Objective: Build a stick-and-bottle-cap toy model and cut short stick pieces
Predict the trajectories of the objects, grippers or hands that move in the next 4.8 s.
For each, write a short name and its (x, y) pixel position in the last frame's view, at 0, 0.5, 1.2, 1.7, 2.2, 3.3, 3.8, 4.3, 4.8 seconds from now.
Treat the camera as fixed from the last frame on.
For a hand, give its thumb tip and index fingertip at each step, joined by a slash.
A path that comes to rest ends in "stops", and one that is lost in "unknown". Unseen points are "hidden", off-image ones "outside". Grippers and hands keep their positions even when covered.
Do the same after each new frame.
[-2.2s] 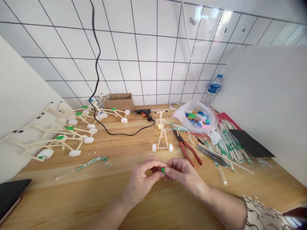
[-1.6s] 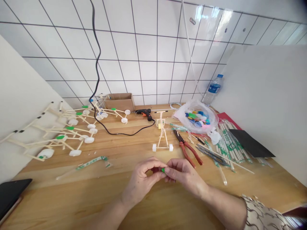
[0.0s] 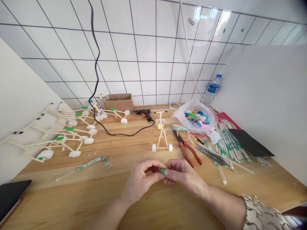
left hand: (165, 174)/(166, 172) (166, 175)/(167, 174) (163, 172)/(164, 167) (162, 168)/(163, 166) (163, 170)/(165, 169) (163, 172)/(166, 169) (163, 172)/(166, 170) (165, 173)/(166, 173) (164, 176)/(165, 177)
right hand: (164, 170)/(165, 176) (163, 170)/(166, 176) (166, 165)/(165, 176) (166, 168)/(166, 172) (165, 177)/(163, 171) (167, 172)/(165, 169) (168, 172)/(165, 168) (169, 175)/(166, 171) (171, 178)/(167, 175)

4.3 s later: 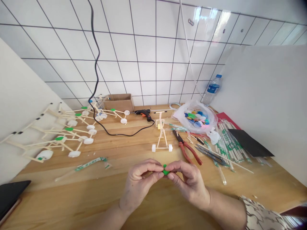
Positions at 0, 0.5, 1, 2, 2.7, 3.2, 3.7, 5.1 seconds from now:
left hand: (164, 174)/(165, 173) (164, 177)/(165, 177) (161, 171)/(163, 169) (164, 171)/(167, 168) (165, 173)/(170, 167) (166, 174)/(170, 169) (165, 173)/(166, 168) (166, 174)/(168, 172)
right hand: (168, 175)/(166, 171) (170, 178)/(167, 175) (167, 172)/(167, 164) (166, 165)/(167, 173) (165, 170)/(165, 174) (165, 171)/(165, 175) (167, 166)/(165, 172) (165, 172)/(166, 176)

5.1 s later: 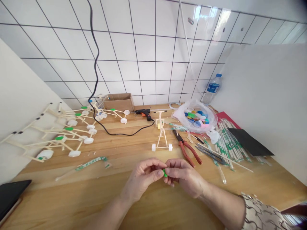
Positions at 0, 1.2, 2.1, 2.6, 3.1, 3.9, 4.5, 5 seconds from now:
small green clay seat: (165, 174) (165, 166) (164, 166) (164, 167) (164, 164) (165, 172) stops
left hand: (166, 173)/(168, 171) (163, 171)/(166, 165) (163, 170)/(166, 164) (164, 171)/(165, 164) (162, 166)/(162, 164) (165, 174)/(167, 165) (163, 173)/(164, 170) (164, 173)/(165, 170)
right hand: (165, 171)/(166, 175) (168, 161)/(166, 169) (167, 168)/(168, 165) (167, 168)/(167, 165) (166, 166)/(166, 162) (165, 170)/(165, 172) (165, 169)/(165, 173) (166, 166)/(166, 173)

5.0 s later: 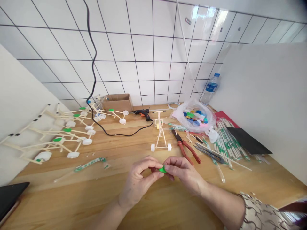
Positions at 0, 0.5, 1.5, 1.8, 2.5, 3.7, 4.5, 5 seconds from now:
small green clay seat: (163, 170) (163, 168) (162, 166) (162, 167) (162, 170) (162, 167) (168, 155) (168, 154)
left hand: (163, 173)/(164, 170) (162, 170)/(163, 168) (160, 168)/(162, 165) (161, 169)/(163, 165) (162, 172)/(164, 169) (161, 168)/(161, 166) (149, 141)/(149, 139) (155, 120)/(157, 120)
right hand: (164, 166)/(165, 173) (167, 162)/(165, 172) (167, 161)/(165, 171) (165, 164)/(164, 172) (166, 164)/(165, 174) (162, 175)/(163, 163) (168, 158)/(168, 154) (170, 158)/(169, 154)

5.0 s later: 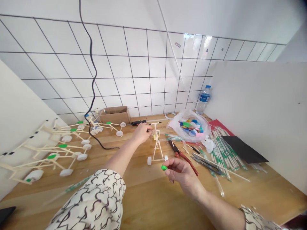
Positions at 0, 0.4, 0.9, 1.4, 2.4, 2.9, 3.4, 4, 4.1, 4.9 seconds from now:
small green clay seat: (164, 168) (166, 164) (166, 154) (163, 156) stops
stick tricycle with bottle-cap wheels: (157, 145) (156, 152) (156, 161) stops
left hand: (152, 132)/(153, 132) (147, 140)/(147, 143) (141, 157)/(139, 159) (157, 164)/(158, 159) (161, 159)/(162, 164) stops
right hand: (165, 172)/(165, 168) (166, 168)/(165, 164) (166, 158)/(167, 152) (165, 160)/(163, 156) (166, 160)/(162, 157) (167, 160)/(162, 157) (167, 160)/(162, 159) (166, 162)/(161, 160) (166, 162)/(160, 160) (165, 162)/(164, 154)

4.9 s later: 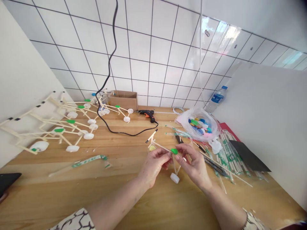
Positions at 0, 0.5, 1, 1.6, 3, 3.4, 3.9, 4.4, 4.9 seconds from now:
small green clay seat: (174, 151) (174, 151) (173, 151) (174, 151) (174, 152) (169, 153) (162, 155) stops
stick tricycle with bottle-cap wheels: (166, 153) (166, 154) (166, 153) (167, 154) (168, 158) (166, 158) (162, 160) stops
left hand: (175, 153)/(173, 157) (174, 153)/(173, 158) (174, 152)/(172, 158) (168, 156)/(166, 158) (177, 150)/(175, 155) (166, 154)/(165, 152) (164, 162)/(165, 159) (163, 163)/(162, 156) (161, 159)/(162, 155)
right hand: (177, 156)/(176, 148) (176, 156)/(175, 146) (179, 160)/(173, 152) (182, 158)/(178, 146) (178, 158)/(175, 162) (174, 160)/(171, 163) (165, 166)/(162, 169) (166, 166)/(162, 169) (165, 166)/(164, 171)

